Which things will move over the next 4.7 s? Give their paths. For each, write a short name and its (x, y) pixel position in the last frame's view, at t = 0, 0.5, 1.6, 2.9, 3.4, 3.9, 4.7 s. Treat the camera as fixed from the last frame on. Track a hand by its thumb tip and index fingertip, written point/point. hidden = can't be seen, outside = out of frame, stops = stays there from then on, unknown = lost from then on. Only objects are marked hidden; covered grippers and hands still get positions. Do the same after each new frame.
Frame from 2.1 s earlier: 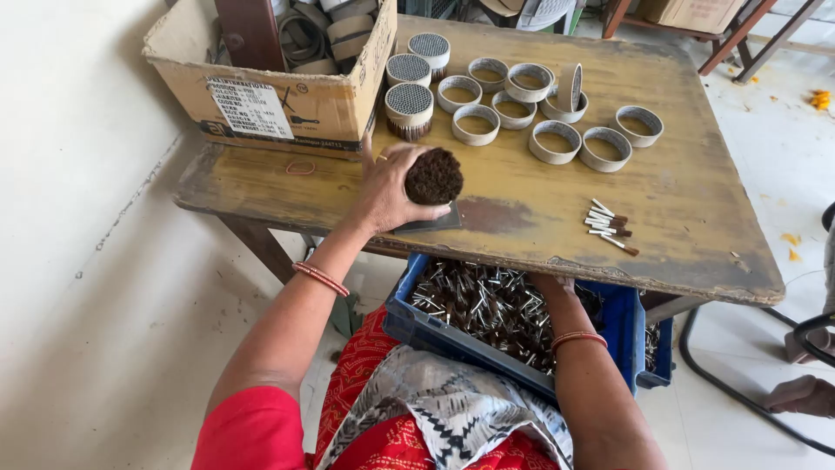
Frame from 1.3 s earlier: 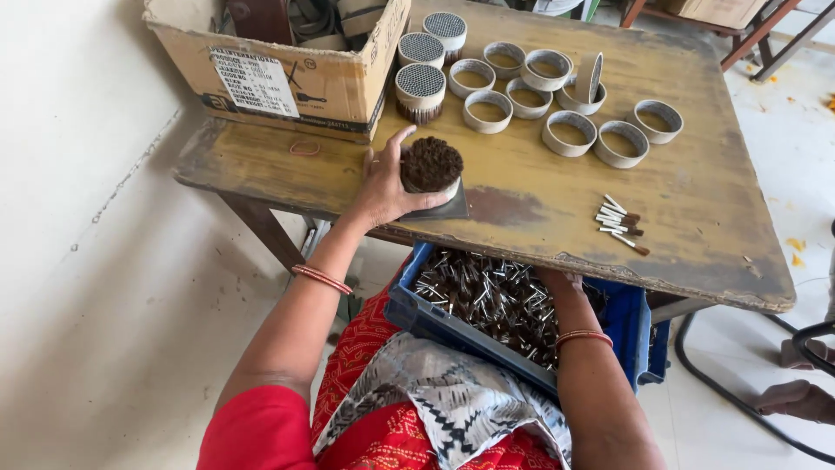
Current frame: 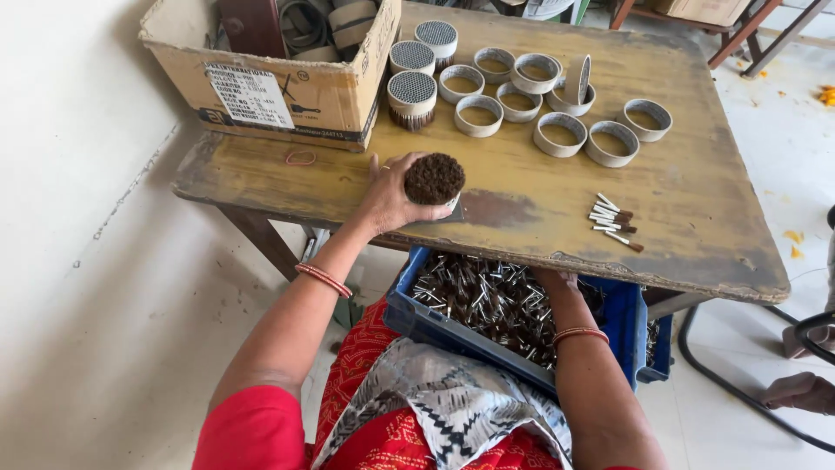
ring packed with brown-bristled brushes: (434, 181) (431, 156) (440, 138) (430, 174) (418, 155) (423, 152) (425, 159)
left hand: (449, 214)/(431, 156) (451, 213)/(429, 132) (460, 195)/(441, 113) (442, 201)/(421, 144) (434, 182)/(396, 129) (421, 158)/(407, 112) (444, 185)/(406, 127)

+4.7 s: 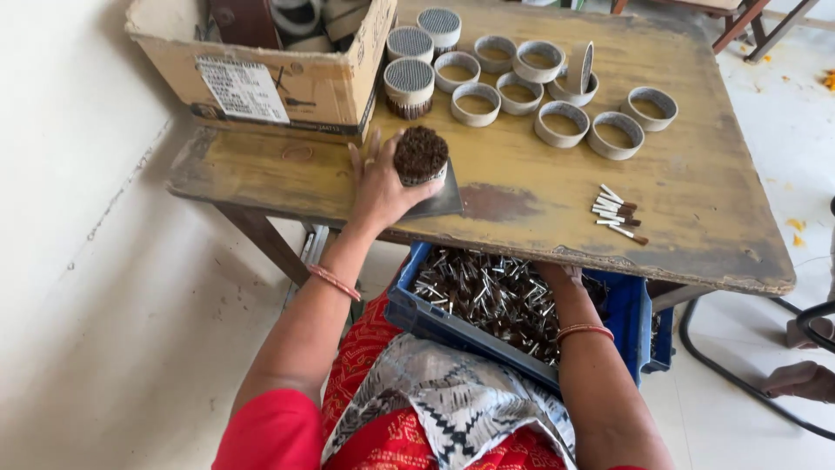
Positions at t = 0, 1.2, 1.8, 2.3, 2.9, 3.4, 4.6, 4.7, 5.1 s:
ring packed with brown-bristled brushes: (420, 158) (439, 168) (433, 179) (426, 170) (421, 158) (424, 157) (431, 120) (425, 124) (400, 109)
left hand: (440, 183)/(401, 127) (458, 220)/(441, 142) (452, 213)/(428, 153) (443, 204)/(408, 135) (438, 189)/(399, 132) (446, 192)/(414, 135) (405, 97)/(405, 88) (397, 102)/(400, 84) (459, 106)/(456, 105)

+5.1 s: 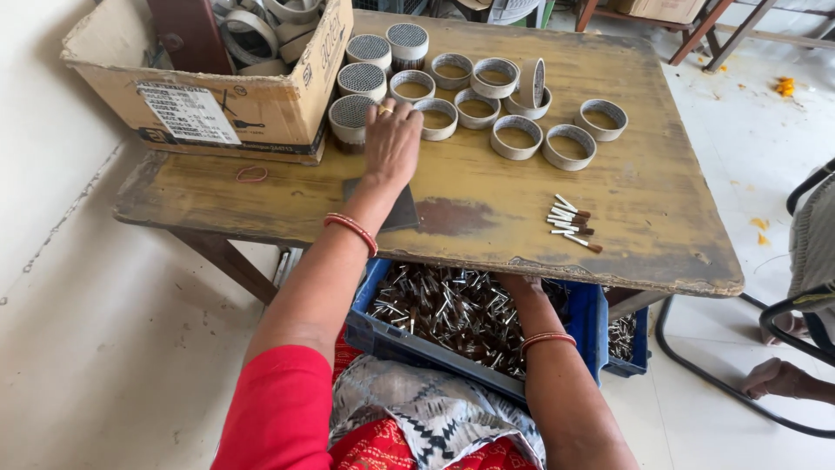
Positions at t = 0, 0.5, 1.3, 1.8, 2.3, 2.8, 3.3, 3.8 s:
empty cardboard ring: (434, 119) (477, 184) (465, 193) stops
blue plastic crate of small brushes: (475, 317) (475, 317) (475, 317) (472, 330) (470, 336) (466, 329) stops
handful of small brushes with metal ferrules: hidden hidden hidden hidden hidden (493, 325) (478, 304) (480, 329)
left hand: (412, 128)/(409, 128) (489, 221)/(492, 200) (448, 252)/(447, 240) (481, 365)/(482, 286) (476, 370)/(480, 307) (483, 349)/(495, 311) (493, 316)/(499, 310) (496, 310)/(499, 319)
right hand: (486, 247)/(496, 230) (471, 261)/(473, 243) (446, 334)/(464, 295) (461, 388)/(471, 380) (448, 405)/(432, 372) (482, 333)/(499, 289) (490, 316)/(499, 310) (512, 317)/(510, 304)

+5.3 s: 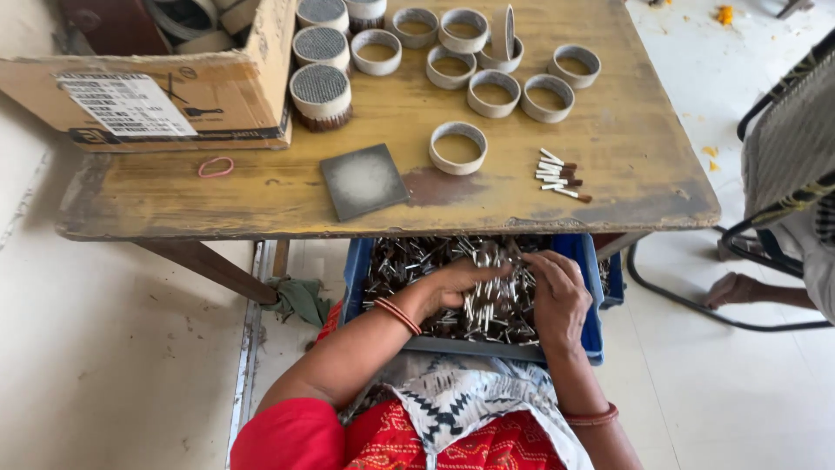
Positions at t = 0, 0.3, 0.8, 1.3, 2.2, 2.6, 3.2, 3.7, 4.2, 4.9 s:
left hand: (507, 271)/(513, 273) (500, 286)/(499, 269) (504, 271)/(504, 267) (502, 294)/(500, 272) (490, 252)/(494, 255) (494, 259)/(502, 269) (502, 287)/(501, 273) (501, 296)/(510, 278) (495, 278)/(497, 268) (494, 286)/(497, 268)
right hand: (540, 268)/(534, 255) (509, 271)/(513, 260) (523, 272)/(517, 261) (495, 287)/(487, 269) (482, 308)/(465, 292) (482, 300)/(487, 277) (507, 280)/(501, 269) (472, 301)/(499, 238) (499, 282)/(493, 266) (503, 286)/(497, 271)

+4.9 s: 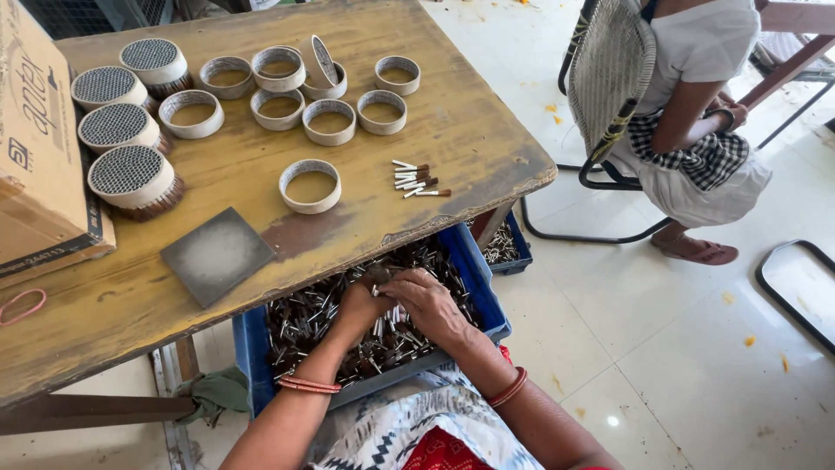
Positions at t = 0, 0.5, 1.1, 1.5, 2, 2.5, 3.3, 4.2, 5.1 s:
handful of small brushes with metal ferrules: (378, 282) (377, 296) (386, 294) (386, 295) (384, 287) (383, 283) (384, 304) (385, 303) (384, 287)
left hand: (395, 298)/(393, 281) (388, 280)/(390, 270) (401, 303)/(405, 286) (398, 291)/(401, 282) (403, 302)/(404, 282) (398, 301)/(394, 277) (398, 299)/(402, 285) (395, 292)/(399, 283) (397, 284)/(398, 276)
right hand: (394, 298)/(384, 286) (375, 317)/(373, 281) (399, 293)/(391, 277) (413, 290)/(403, 277) (397, 292)/(393, 278) (397, 298)/(391, 285) (379, 329)/(370, 272) (376, 327)/(377, 267) (416, 284)/(409, 277)

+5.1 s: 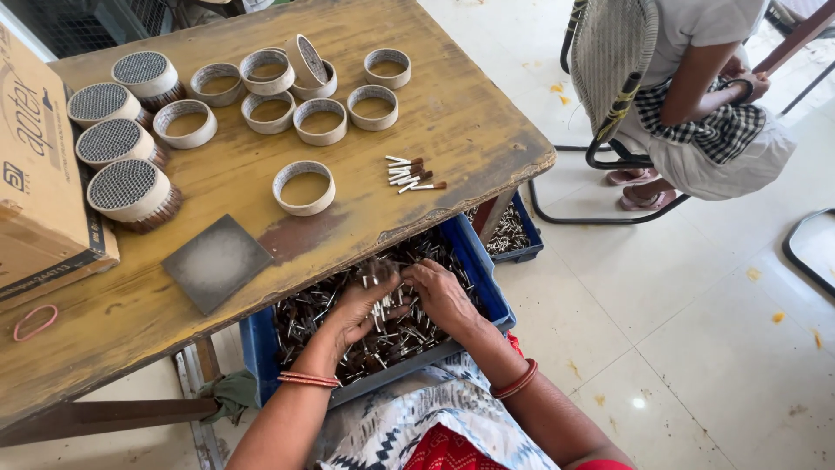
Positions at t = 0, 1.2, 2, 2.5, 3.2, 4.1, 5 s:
handful of small brushes with metal ferrules: (381, 286) (380, 277) (386, 285) (380, 288) (387, 305) (388, 288) (389, 284)
left hand: (395, 282)/(395, 273) (399, 289)/(392, 272) (398, 295)/(398, 276) (396, 286)/(393, 276) (405, 309)/(411, 284) (399, 289)/(408, 274) (402, 286)/(408, 273)
right hand: (412, 280)/(405, 274) (406, 285)/(411, 275) (390, 305)/(384, 297) (386, 305)/(383, 296) (381, 327)/(366, 274) (417, 269)/(410, 270) (412, 271)/(411, 269)

